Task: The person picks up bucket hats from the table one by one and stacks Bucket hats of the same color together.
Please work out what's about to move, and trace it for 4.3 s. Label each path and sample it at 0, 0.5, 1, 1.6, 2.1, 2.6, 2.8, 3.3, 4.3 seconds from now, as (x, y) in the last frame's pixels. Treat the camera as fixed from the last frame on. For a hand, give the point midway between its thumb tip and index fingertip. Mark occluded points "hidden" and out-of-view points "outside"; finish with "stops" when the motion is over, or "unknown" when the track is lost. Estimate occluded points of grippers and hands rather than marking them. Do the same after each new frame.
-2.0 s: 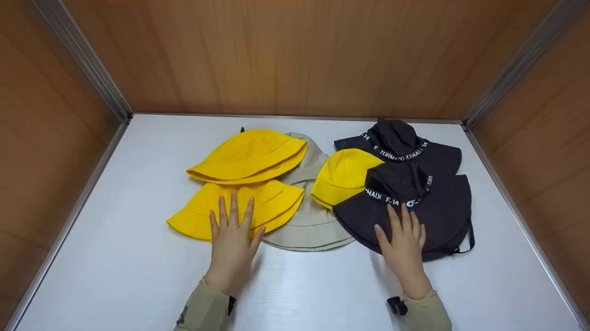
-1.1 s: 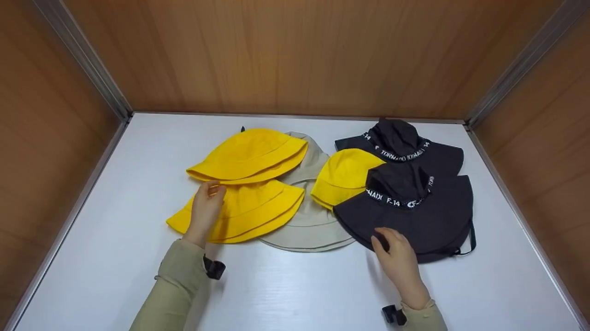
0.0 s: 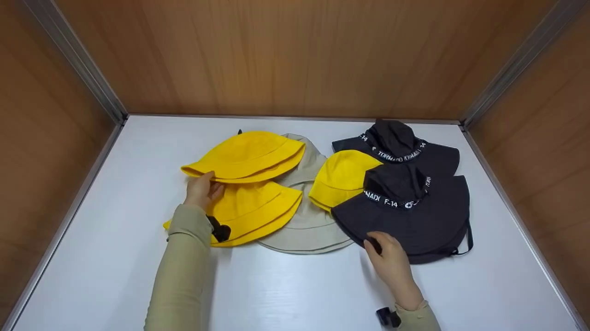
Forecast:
yellow bucket hat with green sprout: (246, 157) (245, 157) (243, 150) (229, 128) (250, 143) (277, 170) (289, 181) (299, 207) (305, 222)
left hand: (207, 172) (209, 171) (213, 163) (214, 143) (231, 160) (247, 182) (255, 191) (266, 209) (218, 197)
right hand: (362, 238) (361, 238) (361, 238) (356, 235) (353, 233) (358, 215) (365, 202) (345, 214) (345, 233)

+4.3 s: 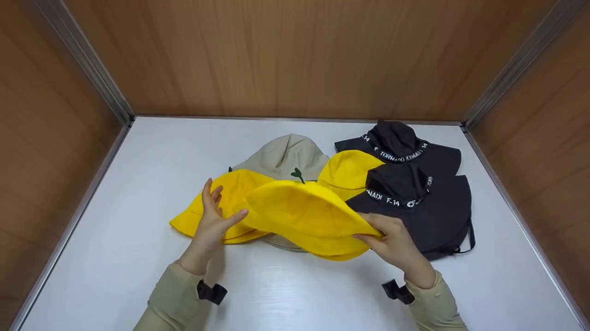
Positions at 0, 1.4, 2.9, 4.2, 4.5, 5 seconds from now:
yellow bucket hat with green sprout: (309, 218) (259, 237) (218, 250) stops
left hand: (223, 194) (216, 227) (172, 233) stops
right hand: (348, 229) (307, 232) (257, 247) (255, 253) (255, 252) (265, 255)

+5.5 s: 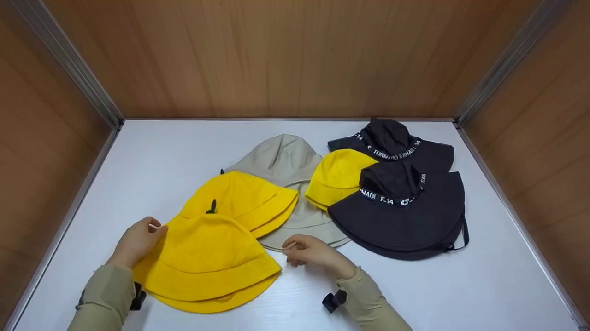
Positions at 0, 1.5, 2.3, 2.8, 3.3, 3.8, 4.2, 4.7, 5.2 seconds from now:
yellow bucket hat with green sprout: (240, 199) (240, 199) (236, 196) (269, 169) (275, 178) (272, 200) (272, 205) (266, 204) (260, 211)
left hand: (159, 229) (234, 238) (236, 233) (235, 233) (202, 218) (221, 222) (227, 227) (216, 217) (220, 227)
right hand: (278, 251) (286, 203) (266, 199) (286, 171) (306, 174) (304, 185) (304, 187) (311, 193) (322, 180)

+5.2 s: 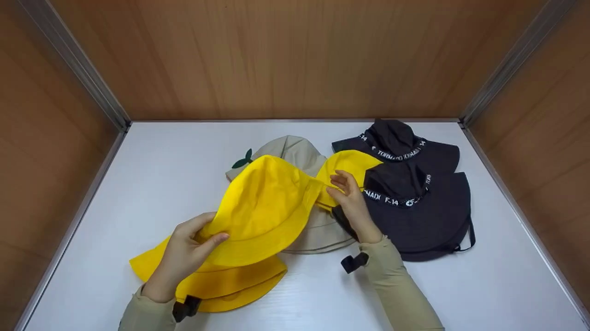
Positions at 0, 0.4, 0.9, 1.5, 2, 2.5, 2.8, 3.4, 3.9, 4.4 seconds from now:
yellow bucket hat with green sprout: (265, 211) (265, 221) (257, 221) (224, 238) (214, 255) stops
left hand: (225, 227) (225, 235) (207, 223) (171, 227) (161, 242) (166, 246) (168, 249) (167, 247) stops
right hand: (326, 180) (307, 197) (306, 210) (280, 230) (272, 256) (272, 260) stops

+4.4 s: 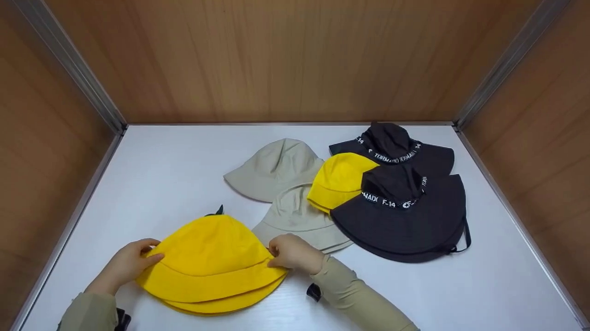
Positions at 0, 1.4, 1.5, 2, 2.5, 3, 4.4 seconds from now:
left hand: (160, 250) (205, 250) (217, 253) (250, 256) (260, 251) (280, 214) (317, 191)
right hand: (268, 263) (289, 250) (292, 249) (333, 243) (359, 234) stops

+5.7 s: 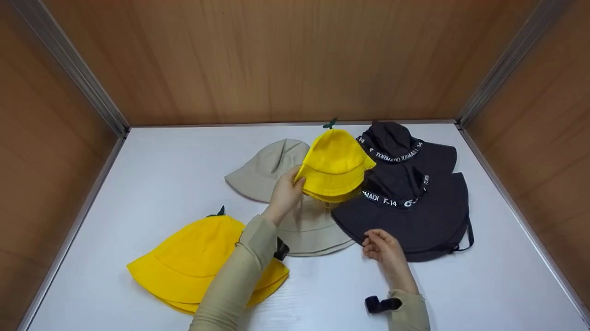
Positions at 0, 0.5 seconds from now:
left hand: (302, 172) (289, 169)

